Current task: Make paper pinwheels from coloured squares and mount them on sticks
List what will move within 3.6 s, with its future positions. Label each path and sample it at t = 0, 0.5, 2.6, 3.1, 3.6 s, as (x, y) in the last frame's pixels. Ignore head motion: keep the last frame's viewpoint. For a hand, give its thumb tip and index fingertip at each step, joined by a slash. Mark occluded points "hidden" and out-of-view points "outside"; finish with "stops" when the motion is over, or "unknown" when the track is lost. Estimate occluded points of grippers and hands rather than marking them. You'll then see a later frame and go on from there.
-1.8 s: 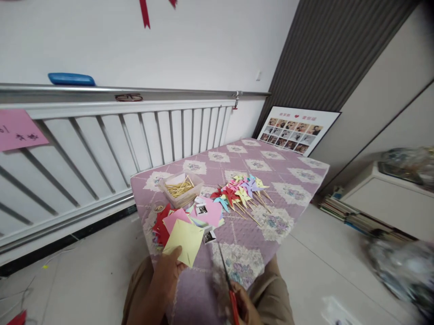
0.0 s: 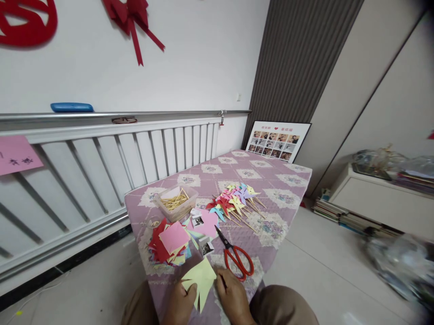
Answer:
yellow paper square: (200, 281) (200, 275) (205, 264) (203, 270) (205, 266)
left hand: (199, 284)/(199, 284) (197, 276)/(201, 279) (191, 258)/(196, 259) unknown

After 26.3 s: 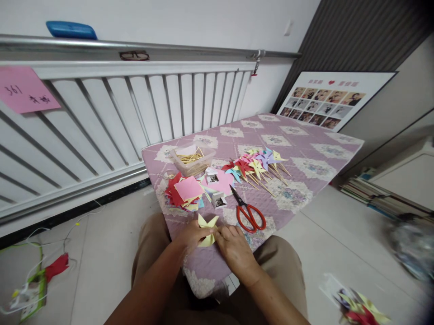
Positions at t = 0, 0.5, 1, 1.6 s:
yellow paper square: (208, 230) (209, 229) (213, 224) (210, 213)
right hand: (217, 238)/(212, 231) (218, 237)/(211, 228) (233, 209)/(229, 201) (224, 200)/(222, 204)

